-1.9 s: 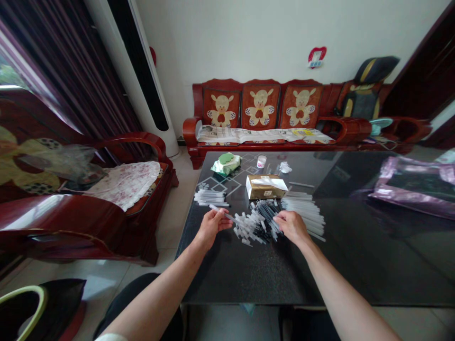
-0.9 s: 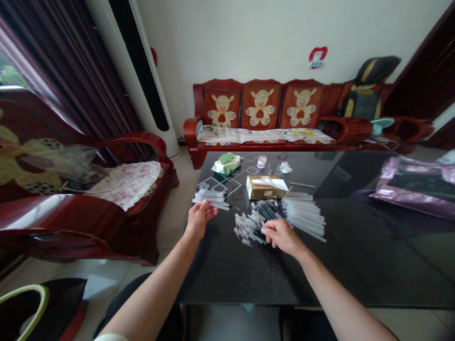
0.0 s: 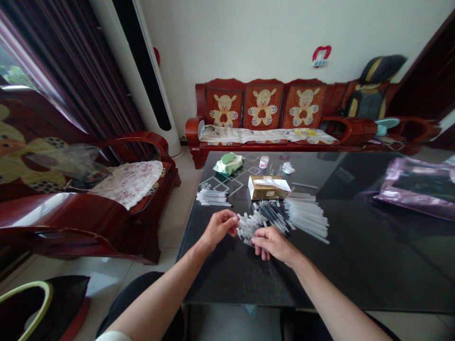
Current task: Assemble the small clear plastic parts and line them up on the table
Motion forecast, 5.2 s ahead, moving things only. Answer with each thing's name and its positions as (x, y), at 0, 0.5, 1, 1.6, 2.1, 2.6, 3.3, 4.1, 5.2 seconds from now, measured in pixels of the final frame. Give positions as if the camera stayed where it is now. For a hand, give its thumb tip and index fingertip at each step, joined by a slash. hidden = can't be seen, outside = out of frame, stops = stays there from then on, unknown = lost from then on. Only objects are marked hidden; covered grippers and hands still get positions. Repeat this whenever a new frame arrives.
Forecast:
translucent plastic pen barrel: (244, 227) (247, 232) (247, 232) (247, 230) (247, 232) (247, 231) (248, 231) (247, 230) (269, 217)
left hand: (241, 219)/(240, 222) (243, 226)/(242, 235) (242, 225)/(240, 237) (242, 223)/(236, 240) (242, 225)/(244, 227) (241, 223)/(236, 233) (241, 224)/(239, 235) (242, 222)/(234, 235) (232, 215)/(232, 223)
right hand: (251, 239)/(256, 249) (252, 236)/(251, 247) (251, 235)/(257, 249) (250, 235)/(258, 248) (250, 234)/(252, 247) (251, 233)/(256, 247) (252, 235)/(257, 248) (252, 234)/(254, 244) (275, 220)/(269, 220)

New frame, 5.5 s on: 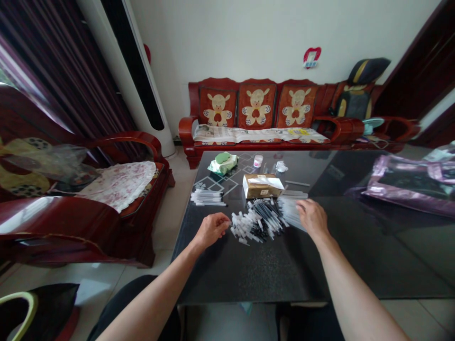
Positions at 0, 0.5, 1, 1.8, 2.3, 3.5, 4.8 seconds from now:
translucent plastic pen barrel: hidden hidden hidden (214, 212) (228, 220) (226, 216) (217, 212)
left hand: (229, 224)/(230, 224) (227, 227)/(230, 226) (226, 225)/(234, 219) (214, 217)/(217, 209) (226, 220)/(228, 221) (224, 208)/(229, 215) (215, 202)/(218, 210)
right hand: (299, 206)/(295, 204) (298, 207)/(295, 204) (275, 212)/(271, 207) (274, 213)/(270, 207) (258, 221)/(255, 226) (247, 227)/(244, 240) (244, 239)/(246, 244)

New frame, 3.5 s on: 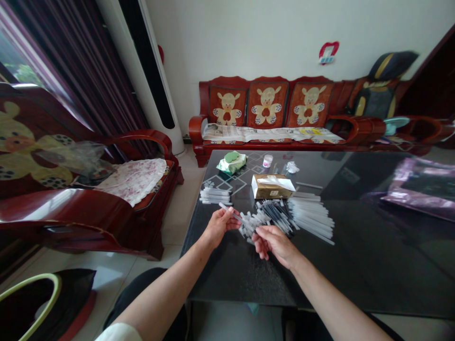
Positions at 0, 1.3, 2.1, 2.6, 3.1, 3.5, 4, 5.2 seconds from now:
translucent plastic pen barrel: (235, 215) (227, 211) (226, 209) (238, 217) (227, 209) (218, 204) (245, 222) (250, 232)
thin black pen refill: hidden hidden hidden hidden (251, 226) (275, 216) hidden hidden
left hand: (234, 208)/(238, 215) (225, 201)/(228, 209) (228, 204)/(230, 210) (237, 210)/(241, 217) (228, 203)/(231, 209) (215, 197)/(218, 202) (248, 221)/(252, 227) (245, 221)/(240, 235)
right hand: (257, 228)/(254, 240) (255, 240)/(256, 245) (270, 227)/(269, 228) (258, 226)/(256, 239) (259, 233)/(257, 240) (281, 219)/(279, 225) (257, 230)/(256, 241) (254, 233)/(253, 245)

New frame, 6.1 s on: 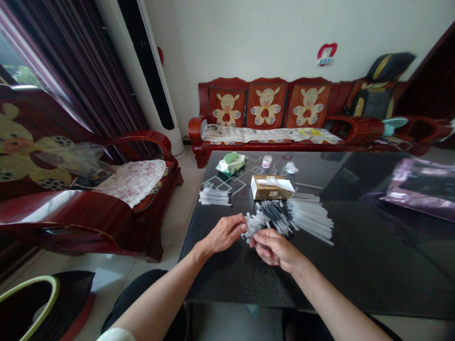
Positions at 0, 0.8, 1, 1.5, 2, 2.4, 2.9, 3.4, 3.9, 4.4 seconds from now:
translucent plastic pen barrel: (250, 234) (250, 230) (252, 231) (249, 231) (253, 230) (252, 232) (266, 223) (296, 210) (308, 206) (320, 191)
left hand: (246, 225)/(246, 232) (244, 220)/(240, 234) (245, 223)/(248, 225) (244, 220)/(239, 233) (245, 222)/(244, 232) (248, 226)/(245, 235) (226, 204)/(226, 215) (240, 221)/(238, 222) (240, 223)/(239, 222) (238, 225)/(241, 223)
right hand: (255, 235)/(253, 247) (253, 235)/(256, 248) (253, 233)/(251, 245) (252, 234)/(253, 247) (252, 235)/(253, 248) (253, 235)/(251, 247) (269, 224)/(270, 237) (293, 214)/(289, 212) (307, 210)/(303, 205) (280, 219)/(275, 216)

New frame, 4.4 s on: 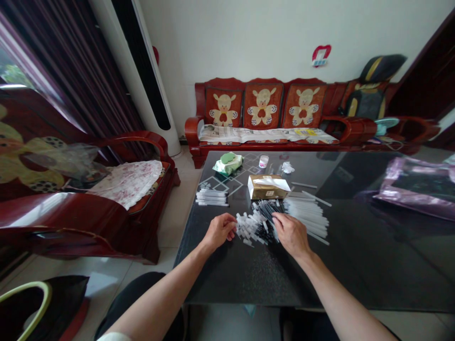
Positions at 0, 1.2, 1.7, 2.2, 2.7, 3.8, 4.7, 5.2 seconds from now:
translucent plastic pen barrel: hidden (216, 208) (232, 216) (233, 211) (226, 215) stops
left hand: (235, 225)/(237, 223) (216, 216)/(219, 207) (229, 219)/(229, 219) (228, 214)/(229, 203) (229, 210)/(234, 217) stops
right hand: (275, 219)/(271, 216) (274, 220)/(270, 218) (261, 225)/(258, 232) (257, 222)/(255, 233) (249, 225)/(242, 241) (243, 233)/(244, 242) (245, 230)/(243, 239) (242, 234)/(246, 239)

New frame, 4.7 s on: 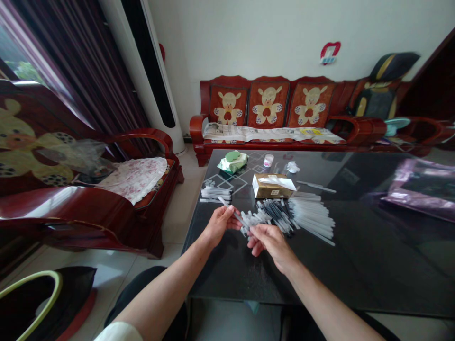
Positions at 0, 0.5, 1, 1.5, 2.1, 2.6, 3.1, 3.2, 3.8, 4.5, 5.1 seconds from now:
translucent plastic pen barrel: (233, 211) (234, 212) (234, 212) (234, 211) (227, 207) (230, 211) (224, 206) (210, 198) (237, 213) (261, 245) (258, 236)
thin black pen refill: hidden hidden hidden hidden hidden hidden (248, 224) (252, 219) (262, 221) hidden hidden
left hand: (235, 206)/(239, 215) (236, 207)/(240, 216) (237, 207)/(240, 215) (237, 206)/(240, 215) (230, 202)/(233, 210) (234, 206)/(236, 214) (226, 201)/(229, 207) (213, 193)/(216, 199) (240, 211)/(246, 218) (249, 221)/(249, 224) (236, 208)/(232, 226)
right hand: (251, 228)/(249, 237) (248, 231)/(251, 236) (249, 231)/(250, 237) (251, 228)/(249, 237) (263, 226)/(264, 231) (265, 225)/(264, 229) (258, 233)/(258, 240) (264, 229)/(264, 237) (267, 224)/(266, 234) (253, 232)/(248, 241) (254, 234)/(263, 249)

